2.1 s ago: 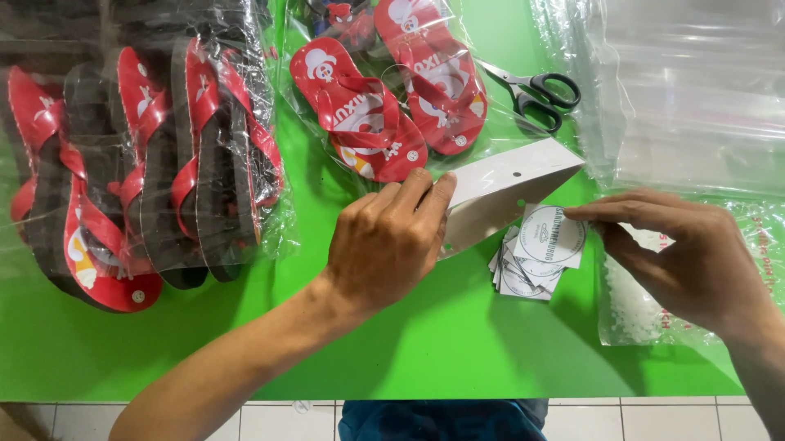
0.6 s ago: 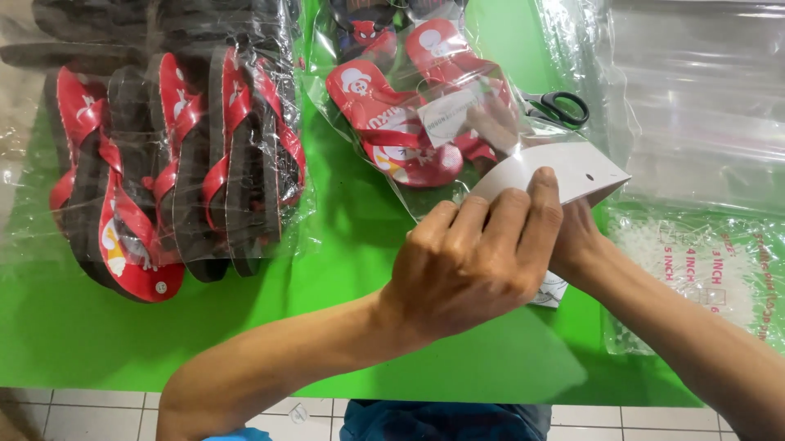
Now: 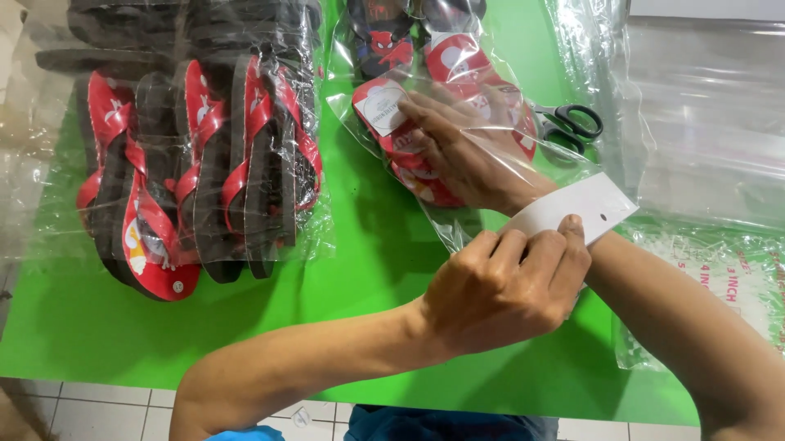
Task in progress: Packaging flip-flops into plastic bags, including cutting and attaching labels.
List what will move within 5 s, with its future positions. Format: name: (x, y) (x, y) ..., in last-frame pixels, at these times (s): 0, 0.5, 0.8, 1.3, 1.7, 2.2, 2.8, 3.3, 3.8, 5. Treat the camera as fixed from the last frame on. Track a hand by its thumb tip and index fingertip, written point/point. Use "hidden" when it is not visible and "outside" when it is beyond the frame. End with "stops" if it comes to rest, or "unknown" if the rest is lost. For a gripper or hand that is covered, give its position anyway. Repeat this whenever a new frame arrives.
clear header bag with pair of red flip-flops: (472, 153) (465, 151) (467, 151) (481, 166) (475, 167) (479, 169) (487, 153) (510, 147) (496, 95) (489, 112)
square white logo label: (385, 107) (379, 113) (379, 113) (387, 131) (387, 131) (387, 131) (398, 149) (452, 228) (497, 206) (536, 221)
left hand: (578, 230)/(571, 225) (562, 242)/(558, 233) (561, 248)/(559, 237) (535, 244)/(552, 221) (536, 329)/(516, 291) (534, 299)/(549, 241) (584, 248)/(593, 161) (568, 8)/(538, 30) outside (432, 41)/(444, 49)
right hand: (418, 133)/(398, 110) (408, 155)/(395, 120) (403, 189)/(388, 120) (554, 271)/(569, 275) (577, 207)/(602, 154) (601, 188)/(599, 146) (645, 174)/(620, 148) outside/(650, 6) outside (589, 29)/(572, 44)

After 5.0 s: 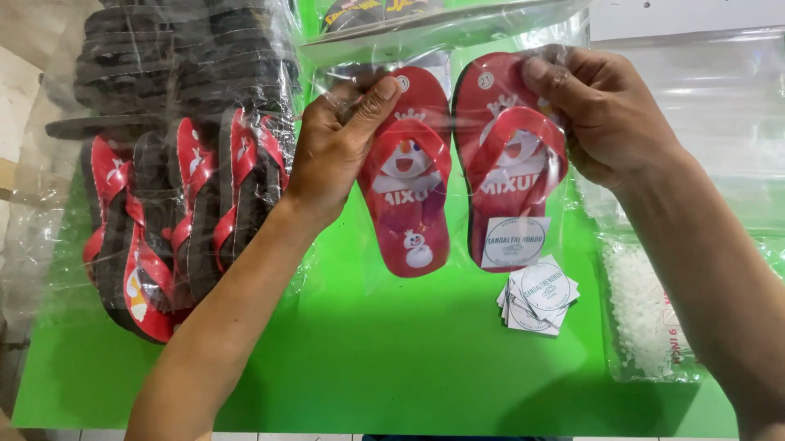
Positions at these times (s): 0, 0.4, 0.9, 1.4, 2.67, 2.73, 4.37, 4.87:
clear header bag with pair of red flip-flops: (454, 147) (463, 153) (466, 161) (471, 171) (463, 126) (469, 119) hidden (514, 28)
square white logo label: (514, 241) (518, 239) (519, 254) (527, 259) (504, 212) (508, 205) hidden hidden
bagged black Spider-Man sandals: (383, 25) (383, 25) (383, 25) (383, 25) (383, 25) (383, 25) (370, 48) (365, 52)
left hand: (391, 92)/(405, 96) (402, 110)/(409, 110) (397, 91)/(406, 88) (417, 110)/(413, 90) (364, 61)/(379, 67) (388, 96)/(395, 93) (446, 60)/(434, 3) (429, 53)/(424, 9)
right hand: (535, 67)/(525, 79) (509, 84)/(511, 91) (511, 102)/(516, 106) (512, 100)/(507, 83) (555, 16)/(517, 33) (563, 6)/(526, 25) unknown

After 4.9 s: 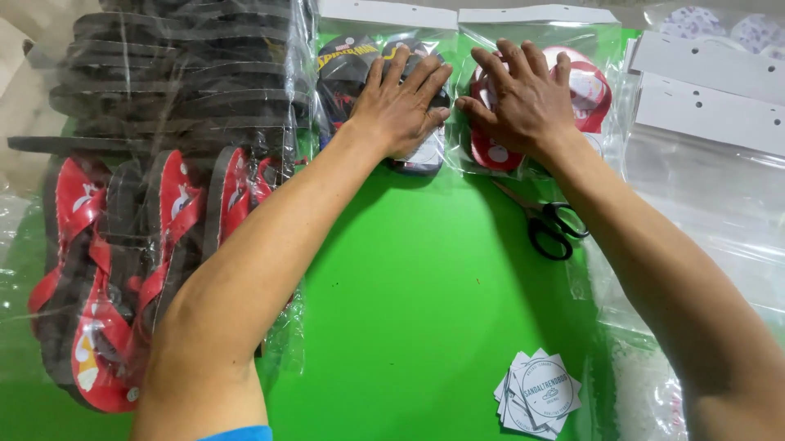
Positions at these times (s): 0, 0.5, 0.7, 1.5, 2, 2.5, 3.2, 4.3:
clear header bag with pair of red flip-flops: (537, 98) (529, 98) (523, 96) (516, 110) stops
square white logo label: hidden (576, 147) (568, 143) (557, 151) stops
large plastic bag of stacked flip-flops: (166, 181) (166, 181) (166, 181) (171, 176) (147, 177) (159, 167) stops
left hand: (448, 111)/(448, 64) (441, 112)/(441, 66) (439, 111)/(439, 64) (317, 228)/(271, 123) (252, 228)/(236, 136) (344, 293)/(320, 213) (495, 354)/(495, 298) (487, 349)/(486, 293)
right hand: (461, 100)/(476, 49) (448, 100)/(465, 52) (447, 96)/(462, 50) (350, 178)/(339, 99) (332, 172)/(329, 114) (402, 204)/(394, 143) (724, 146)/(746, 96) (725, 128)/(751, 109)

